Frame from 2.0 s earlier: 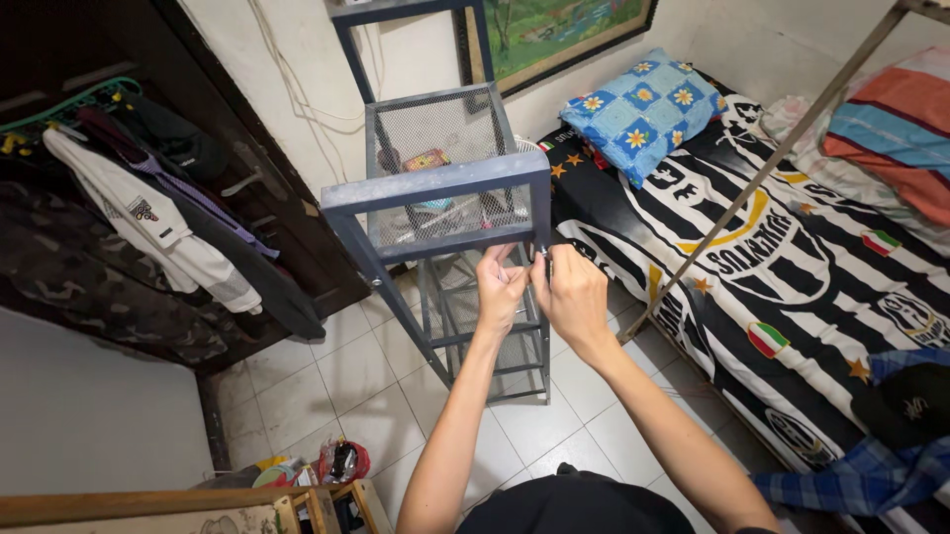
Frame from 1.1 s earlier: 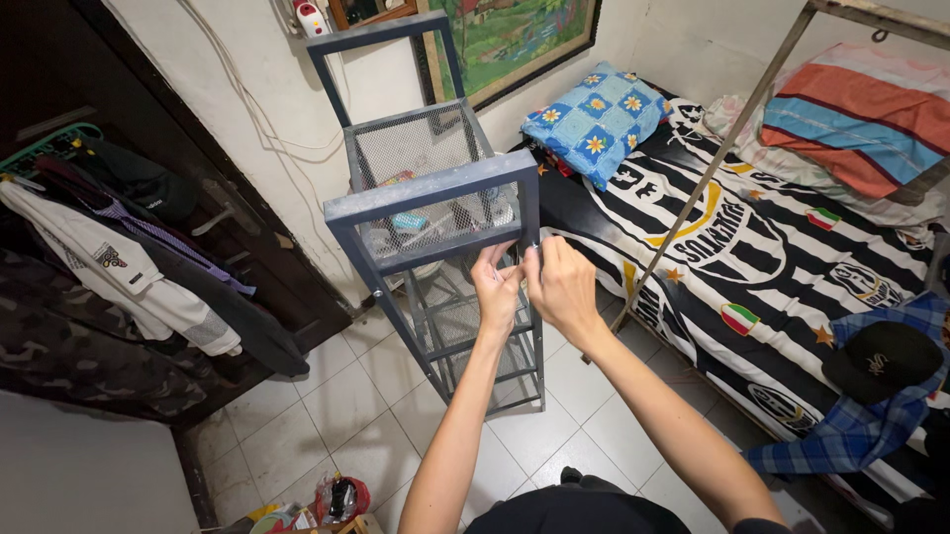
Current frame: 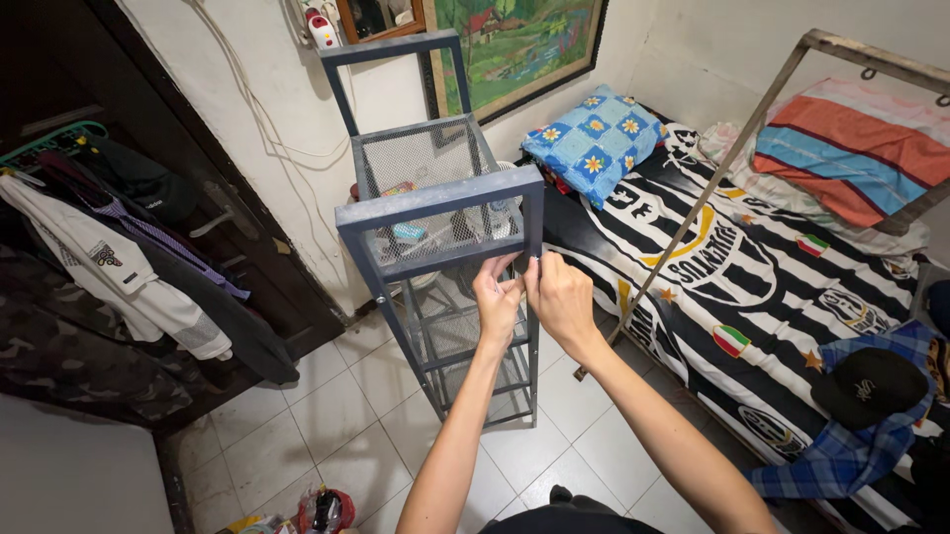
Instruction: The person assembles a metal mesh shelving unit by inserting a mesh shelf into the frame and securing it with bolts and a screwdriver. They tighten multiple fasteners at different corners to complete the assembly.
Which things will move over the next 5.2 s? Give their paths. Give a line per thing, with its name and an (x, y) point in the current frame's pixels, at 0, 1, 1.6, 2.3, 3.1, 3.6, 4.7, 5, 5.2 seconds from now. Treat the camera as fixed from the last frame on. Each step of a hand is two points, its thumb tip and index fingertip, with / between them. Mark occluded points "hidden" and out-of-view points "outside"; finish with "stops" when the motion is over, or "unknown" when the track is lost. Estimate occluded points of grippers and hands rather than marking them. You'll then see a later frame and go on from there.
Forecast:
red-handled screwdriver: hidden hidden (511, 331) (555, 317) (554, 309) (554, 309) (560, 314) (555, 307) (554, 307)
left hand: (526, 271)/(515, 244) (518, 271)/(511, 247) (504, 313)/(522, 305) (547, 299)/(564, 295) (547, 299)/(557, 284) (550, 296)/(547, 295) stops
right hand: (529, 262)/(543, 271) (535, 263)/(540, 275) (526, 398)/(523, 383) (585, 380)/(585, 371) (566, 379)/(574, 358) (585, 365)/(596, 351) (577, 369)/(593, 343) (595, 379)/(581, 356) (595, 368)/(590, 354)

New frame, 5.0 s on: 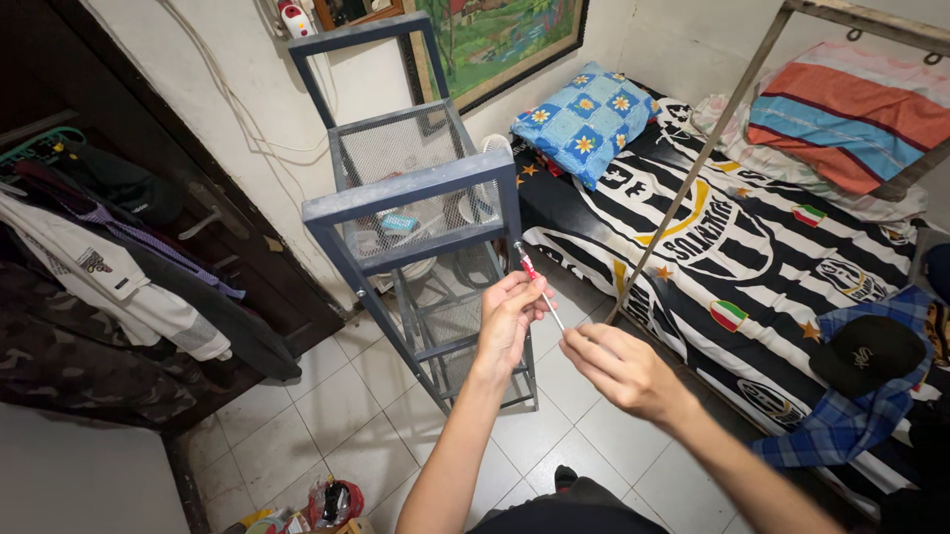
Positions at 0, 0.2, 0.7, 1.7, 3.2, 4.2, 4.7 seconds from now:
red-handled screwdriver: (542, 292) (541, 292) (543, 293) (539, 294) (391, 339) stops
left hand: (539, 281)/(540, 283) (539, 279)/(539, 284) (541, 279)/(540, 283) (535, 280)/(539, 256) (373, 311)/(385, 291) (397, 337)/(396, 318) (409, 348)/(400, 323)
right hand: (583, 362)/(568, 340) (582, 352)/(576, 337) (575, 344)/(579, 336) (577, 356)/(569, 343) (433, 414)/(405, 395) (415, 374)/(418, 355) (408, 394)/(402, 381)

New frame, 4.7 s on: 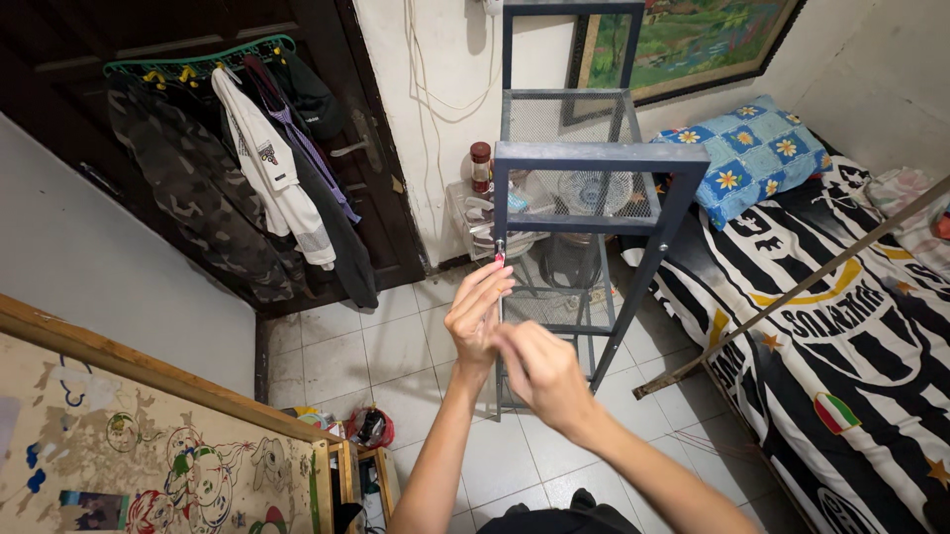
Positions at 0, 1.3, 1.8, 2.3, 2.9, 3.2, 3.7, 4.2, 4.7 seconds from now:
gray metal mesh shelving unit: (572, 227) (572, 227) (572, 227) (563, 222) (536, 237) (519, 237) (489, 248) (477, 270) (474, 267)
red-handled screwdriver: (500, 289) (499, 290) (582, 326) (715, 222) (609, 140) (620, 147) (640, 243) (652, 288) (672, 345)
left hand: (510, 305)/(511, 279) (499, 292)/(509, 278) (574, 324)/(572, 308) (657, 305)/(625, 266) (634, 297)/(614, 293) (571, 307)/(544, 308) (417, 286)/(396, 270) (422, 296)/(392, 284) (638, 347)/(656, 331)
right hand: (500, 344)/(500, 329) (511, 360)/(502, 334) (575, 321)/(571, 319) (695, 216)/(704, 205) (593, 151)/(591, 131) (604, 157)/(595, 144) (622, 253)/(617, 243) (611, 320)/(604, 288) (700, 339)/(693, 340)

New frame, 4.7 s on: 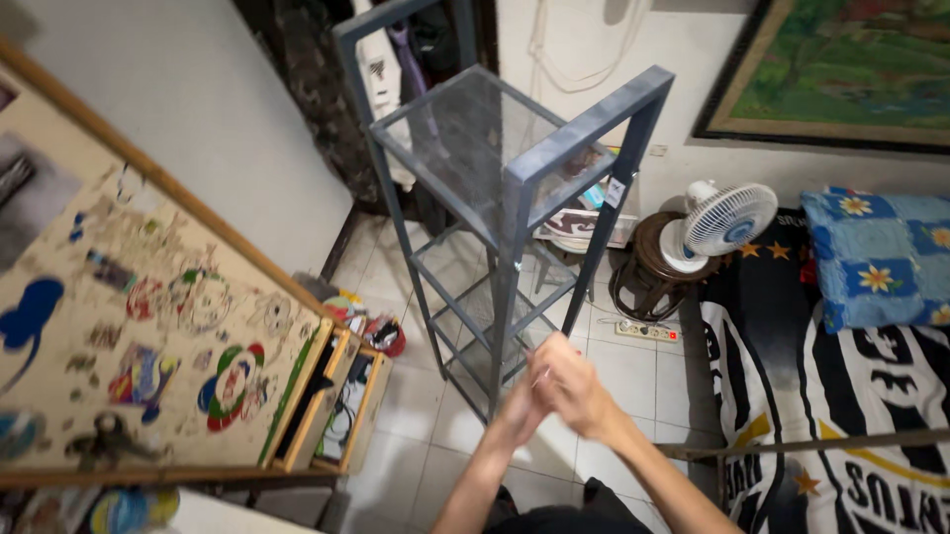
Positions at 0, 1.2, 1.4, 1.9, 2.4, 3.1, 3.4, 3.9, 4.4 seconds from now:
red-handled screwdriver: (543, 377) (554, 334) (554, 333) (556, 328) (552, 320) stops
left hand: (528, 365)/(568, 366) (512, 300)/(525, 281) (512, 298)/(524, 275) (535, 310)/(540, 300) (538, 303)/(542, 297) (548, 309)/(557, 299) (550, 307)/(554, 302) (547, 311)/(552, 301) (550, 311)/(551, 313)
right hand: (541, 376)/(537, 375) (609, 392)/(600, 380) (612, 392)/(601, 378) (606, 386)/(614, 373) (598, 399)/(592, 377) (606, 354)/(612, 340) (592, 378)/(605, 345) (608, 356)/(625, 343) (585, 379)/(598, 354)

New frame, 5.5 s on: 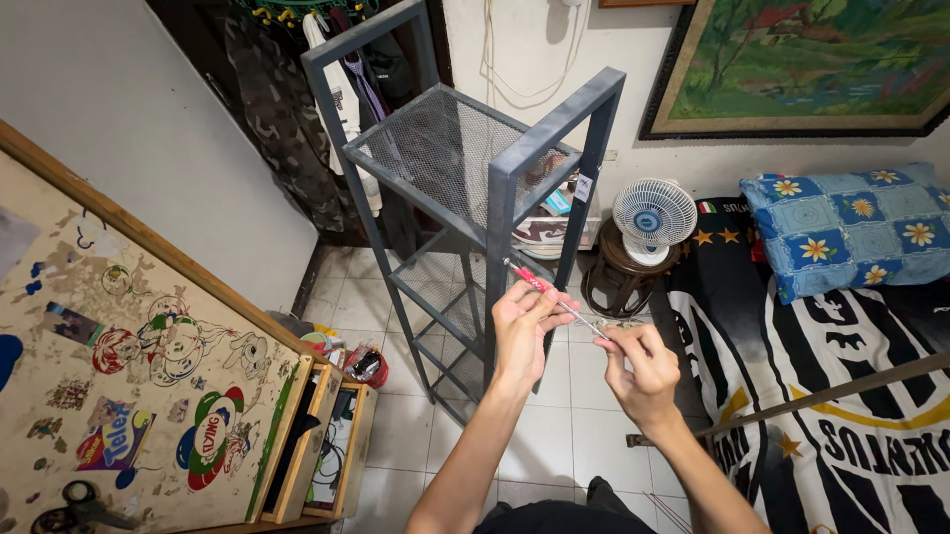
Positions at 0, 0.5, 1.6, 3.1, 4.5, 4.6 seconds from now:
red-handled screwdriver: (555, 300) (550, 297) (655, 215) (652, 202) stops
left hand: (551, 288)/(550, 285) (547, 285)/(546, 272) (605, 194)/(608, 186) (642, 201)/(644, 197) stops
right hand: (608, 335)/(608, 329) (599, 337)/(602, 335) (706, 246)/(710, 234) (691, 245)/(694, 226) (686, 240)/(695, 217) (691, 235)/(698, 214)

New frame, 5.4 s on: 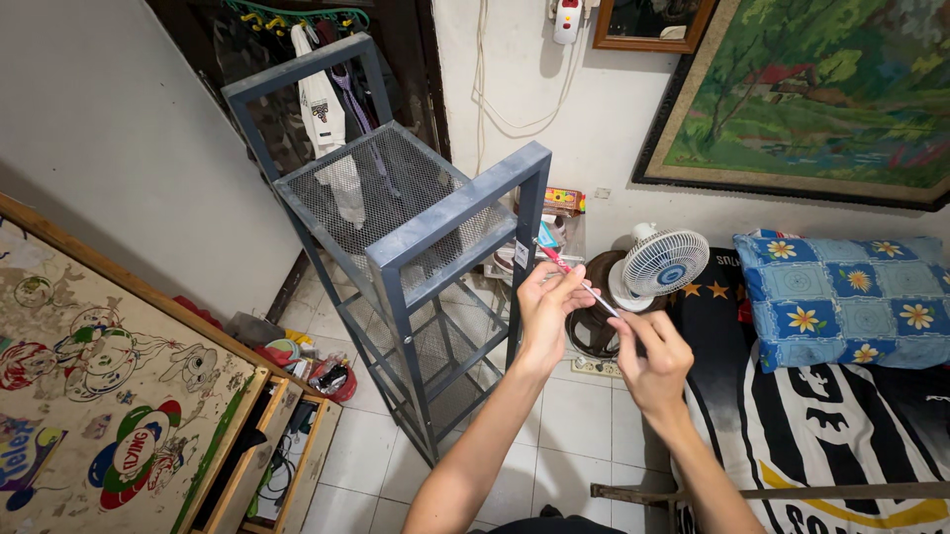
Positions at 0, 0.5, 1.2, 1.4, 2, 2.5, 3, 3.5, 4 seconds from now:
gray metal mesh shelving unit: (408, 271) (408, 271) (408, 271) (408, 271) (408, 271) (408, 271) (392, 282) (362, 306) (391, 310)
red-handled screwdriver: (577, 279) (582, 280) (579, 283) (575, 279) (619, 311) (498, 339) (409, 353) (491, 310) (497, 231)
left hand: (578, 269)/(572, 274) (577, 271)/(581, 263) (574, 271)/(578, 275) (574, 271)/(577, 272) (585, 344)/(592, 328) (334, 372)/(332, 378) (326, 210)/(319, 201) (263, 286)/(256, 294) (290, 351)/(279, 366)
right hand: (620, 321)/(623, 311) (623, 312)/(618, 305) (607, 329)/(614, 317) (608, 325)/(612, 316) (655, 312)/(652, 301) (485, 348)/(481, 337) (379, 344)/(397, 340) (465, 312)/(476, 300) (484, 239)/(490, 225)

